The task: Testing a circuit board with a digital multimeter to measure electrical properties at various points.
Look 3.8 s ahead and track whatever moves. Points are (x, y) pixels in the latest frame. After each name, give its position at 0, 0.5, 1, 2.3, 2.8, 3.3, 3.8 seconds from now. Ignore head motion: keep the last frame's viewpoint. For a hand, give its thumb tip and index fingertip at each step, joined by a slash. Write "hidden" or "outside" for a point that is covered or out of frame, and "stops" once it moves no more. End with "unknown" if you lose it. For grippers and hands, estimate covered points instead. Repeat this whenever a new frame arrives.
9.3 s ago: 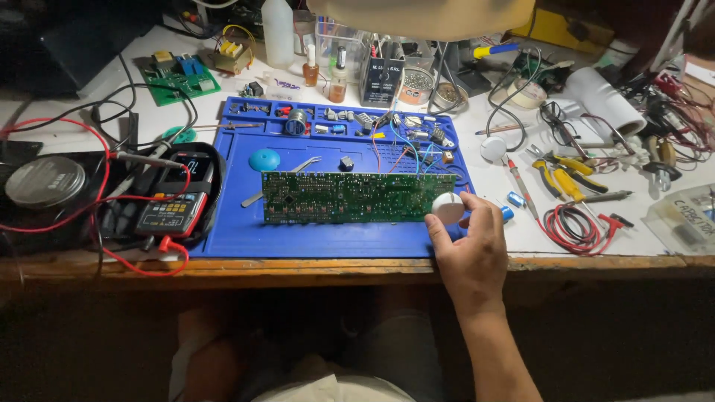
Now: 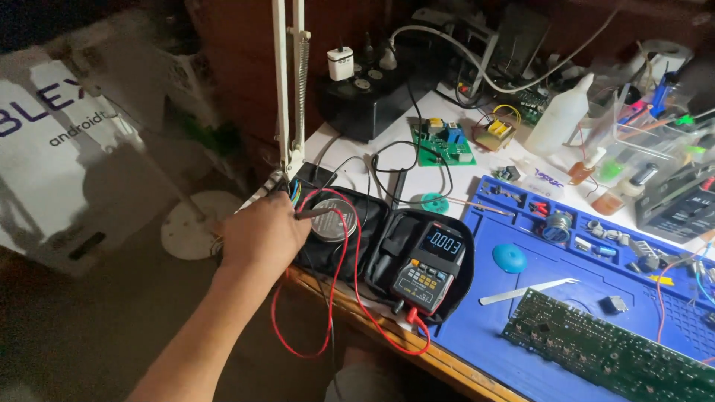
red and grey multimeter probe: (313, 212) (320, 275) (333, 394) (542, 294) (537, 295) (598, 360) (637, 339)

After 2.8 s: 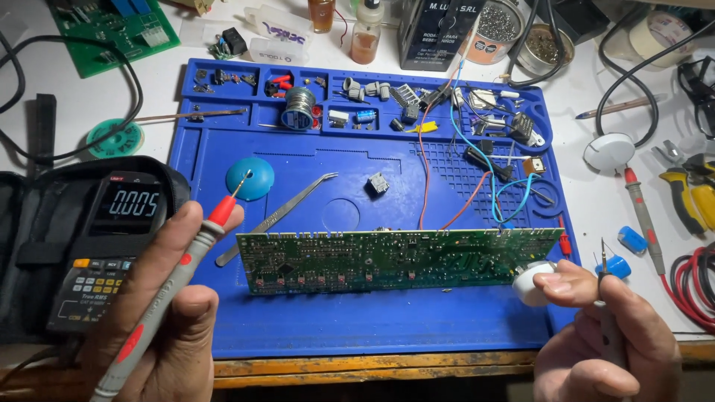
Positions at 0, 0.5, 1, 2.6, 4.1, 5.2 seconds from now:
red and grey multimeter probe: (165, 293) (293, 334) (302, 306) (347, 314) (348, 321) (347, 320)
black and grey multimeter probe: (610, 324) (586, 321) (500, 319) (481, 311) (481, 276) (491, 314)
left hand: (202, 295)/(188, 208) (317, 350)/(299, 308) (366, 303)/(353, 258) (384, 299)/(374, 273) (384, 296)/(368, 276) (393, 301)/(379, 269)
right hand: (634, 370)/(624, 279) (600, 325)/(564, 290) (478, 330)/(491, 300) (453, 308)/(473, 302) (492, 300)/(493, 294) (455, 310)/(475, 301)

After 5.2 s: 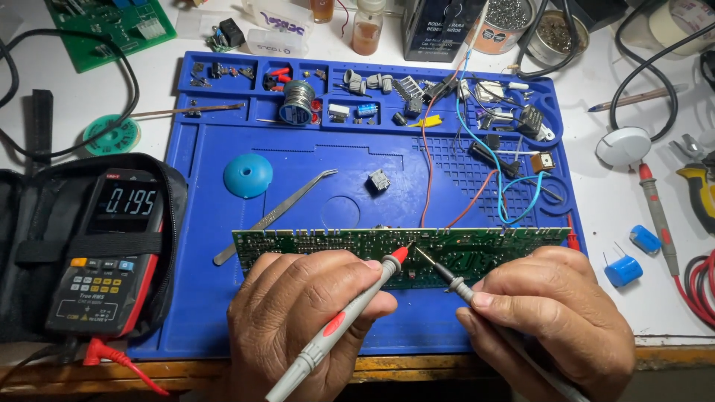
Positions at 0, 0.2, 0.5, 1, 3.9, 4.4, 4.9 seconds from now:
red and grey multimeter probe: (341, 322) (340, 322) (359, 328) (356, 315) (372, 278) (357, 296) (341, 314)
black and grey multimeter probe: (492, 316) (492, 315) (488, 276) hidden hidden hidden hidden
left hand: (389, 302)/(375, 269) (388, 300)/(375, 271) (396, 308)/(380, 280) (397, 295)/(377, 270) (375, 314)/(380, 264) (265, 261)/(275, 250) (265, 242)/(269, 255)
right hand: (455, 311)/(474, 303) (454, 311)/(474, 303) (487, 293)/(491, 299) unknown

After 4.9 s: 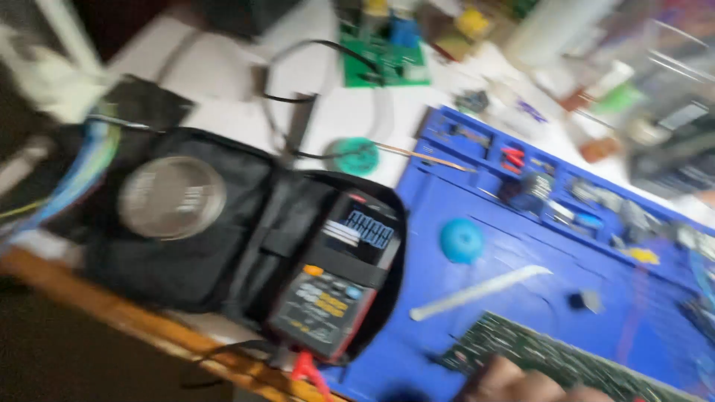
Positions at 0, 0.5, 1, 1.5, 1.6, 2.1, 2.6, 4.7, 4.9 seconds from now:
left hand: (581, 366)/(574, 378) outside outside outside outside outside outside outside outside

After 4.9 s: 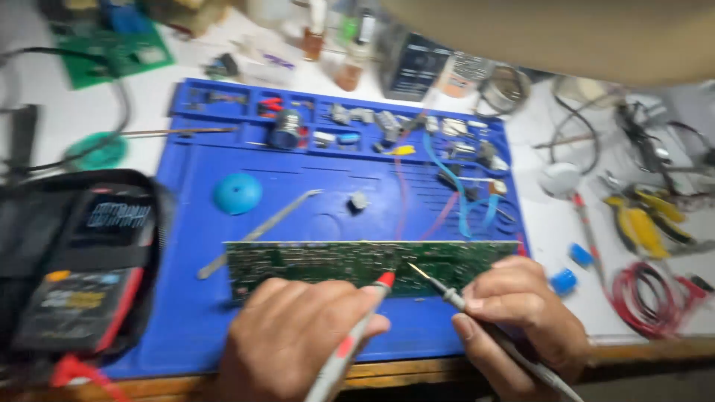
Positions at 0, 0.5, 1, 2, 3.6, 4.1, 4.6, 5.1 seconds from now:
red and grey multimeter probe: (350, 341) (350, 338) (345, 343) (362, 323) (380, 294) (381, 298) (371, 311) (350, 306)
black and grey multimeter probe: (492, 329) (547, 328) (538, 324) (492, 317) hidden hidden (473, 281) (479, 303)
left hand: (387, 322)/(379, 290) (386, 319)/(375, 291) (386, 317)/(373, 293) (399, 308)/(380, 280) (396, 296)/(383, 267) (401, 290)/(383, 272) (401, 295)/(378, 276) (383, 300)/(363, 271)
right hand: (455, 320)/(469, 309) (476, 309)/(535, 279) (481, 294)/(523, 281) (462, 316)/(478, 308) unknown

